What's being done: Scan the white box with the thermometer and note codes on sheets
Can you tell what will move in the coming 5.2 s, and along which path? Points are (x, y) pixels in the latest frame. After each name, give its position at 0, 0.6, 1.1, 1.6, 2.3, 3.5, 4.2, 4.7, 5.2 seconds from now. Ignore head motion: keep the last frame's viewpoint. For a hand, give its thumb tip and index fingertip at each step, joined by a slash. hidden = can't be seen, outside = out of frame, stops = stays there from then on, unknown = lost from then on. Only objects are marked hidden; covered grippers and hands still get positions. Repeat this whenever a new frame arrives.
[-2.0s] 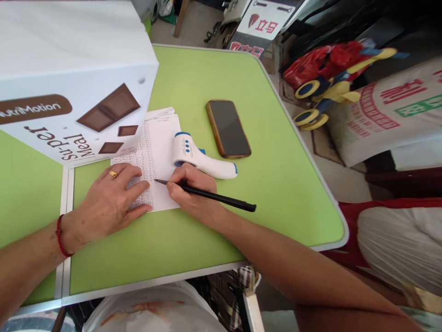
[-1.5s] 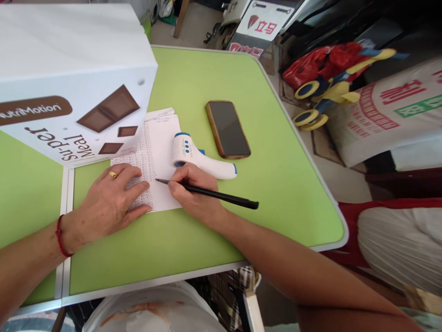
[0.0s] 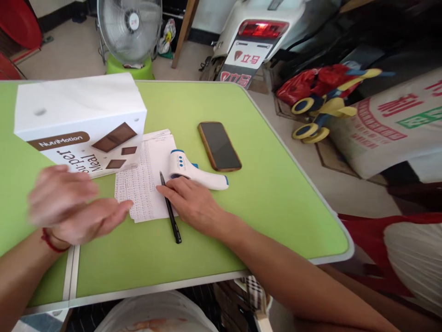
white NutriMotion box: (83, 122) (84, 129) (105, 137) (122, 153) (122, 153) (86, 121) stops
white and blue infrared thermometer: (193, 172) (184, 167) (180, 220) (163, 218) (163, 218) (185, 165) (181, 169) (188, 172) (188, 172)
black pen: (171, 208) (164, 214) (164, 214) (164, 214) (164, 214) (164, 214) (164, 214) (170, 211) (210, 214)
right hand: (170, 193)/(157, 189) (189, 180)/(187, 160) (173, 243)/(160, 223) (157, 243)/(152, 228) (157, 243)/(154, 232) (186, 185)/(183, 161) (185, 185)/(178, 166) (159, 202)/(151, 188) (177, 201)/(170, 194)

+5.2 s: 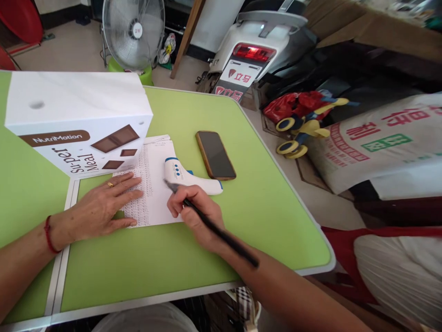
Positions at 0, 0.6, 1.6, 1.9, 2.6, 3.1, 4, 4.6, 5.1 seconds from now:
black pen: (211, 224) (201, 209) (195, 212) (196, 211) (199, 209) (198, 212) (199, 210) (188, 219) (167, 220)
right hand: (178, 209)/(170, 201) (162, 204)/(166, 204) (160, 204)/(163, 207) (161, 203)/(164, 206) (163, 203)/(167, 206) (163, 204)/(166, 207) (165, 202)/(169, 206) (168, 200)/(158, 197) (170, 200)/(152, 197)

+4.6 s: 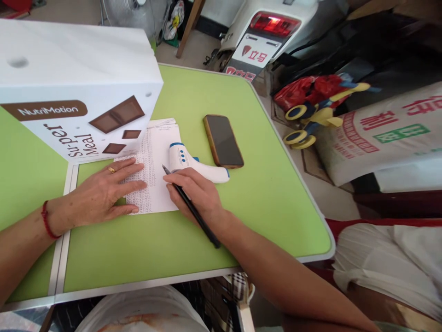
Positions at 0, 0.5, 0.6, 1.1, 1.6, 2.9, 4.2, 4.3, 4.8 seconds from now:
white NutriMotion box: (80, 90) (80, 90) (80, 90) (78, 100) (116, 123) (130, 137) (116, 118) (93, 99) (84, 101)
white and blue infrared thermometer: (193, 164) (193, 164) (193, 164) (185, 164) hidden (161, 214) (192, 195) (200, 164) (188, 164)
black pen: (191, 207) (169, 207) stops
left hand: (138, 206)/(146, 185) (132, 191)/(122, 189) (109, 174)/(92, 170) (99, 150)/(80, 124) (115, 160)/(105, 142) (125, 166)/(114, 145) (115, 161)/(106, 139) (105, 153)/(94, 128) (99, 150)/(83, 122)
right hand: (171, 187)/(160, 183) (173, 187)/(154, 184) (181, 184)/(165, 180) (194, 175)/(190, 156) unknown

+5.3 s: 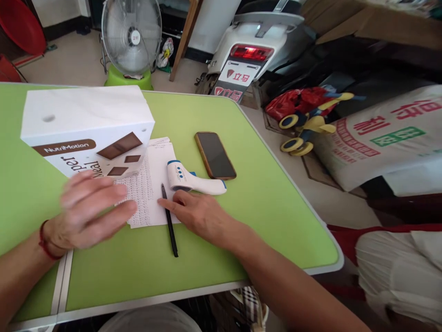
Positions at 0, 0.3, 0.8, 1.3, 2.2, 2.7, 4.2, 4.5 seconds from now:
black pen: (170, 220) (159, 229) (204, 209) (195, 214) (196, 212) (197, 213) (198, 210) (200, 208)
left hand: (120, 199)/(130, 191) (137, 210)/(143, 204) (138, 216)/(145, 207) stops
right hand: (177, 203)/(160, 200) (172, 206)/(166, 210) (161, 208)/(163, 205) (159, 205)/(160, 210) (161, 204)/(160, 208) (161, 205)/(161, 210) (163, 204)/(164, 208) (164, 203)/(166, 208)

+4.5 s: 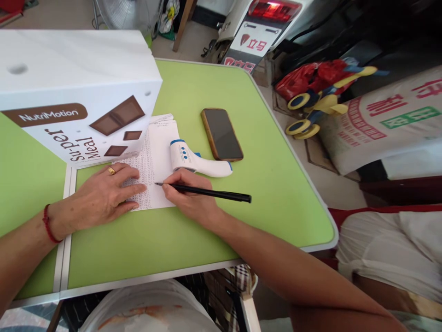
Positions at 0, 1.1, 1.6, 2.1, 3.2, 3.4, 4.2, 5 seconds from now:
white NutriMotion box: (79, 96) (79, 96) (79, 96) hidden (121, 137) (125, 140) stops
white and blue infrared thermometer: (194, 161) (194, 161) (194, 161) (183, 156) (168, 208) (165, 212) (161, 215) (161, 216)
black pen: (204, 191) (170, 202) (163, 209) stops
left hand: (137, 200)/(145, 189) (136, 199)/(142, 191) (125, 191)/(110, 196) unknown
right hand: (165, 186)/(167, 191) (173, 183)/(156, 179) (195, 169)/(183, 152) (194, 168)/(189, 148) (157, 229)/(160, 222) (151, 238)/(154, 220) (147, 244)/(153, 223) (146, 242)/(150, 220)

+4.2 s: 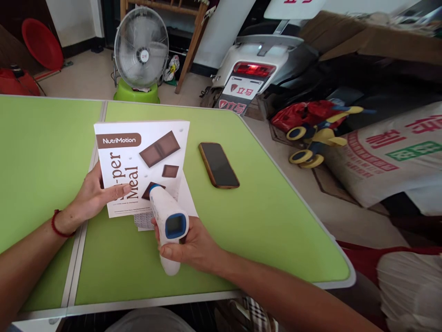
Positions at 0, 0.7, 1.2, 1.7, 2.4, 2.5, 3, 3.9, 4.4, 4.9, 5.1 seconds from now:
white NutriMotion box: (142, 168) (142, 168) (141, 168) (112, 135) stops
white and blue infrared thermometer: (169, 226) (169, 226) (169, 226) (194, 182) (193, 189) stops
black pen: (170, 229) (170, 229) (170, 229) (170, 229) (170, 229) (170, 229) (219, 224) (202, 220) stops
left hand: (135, 188)/(126, 168) (134, 188)/(126, 169) (132, 188)/(122, 167) (120, 174)/(109, 157) (111, 175)/(70, 134) (118, 183)/(103, 161) (144, 217)/(148, 211) (145, 219)/(152, 211) stops
right hand: (157, 252)/(161, 239) (156, 251)/(159, 236) (160, 256)/(161, 237) (189, 200)/(187, 185) (189, 199)/(178, 185) (182, 206)/(166, 200) (176, 209)/(174, 212) (168, 212)/(171, 217) stops

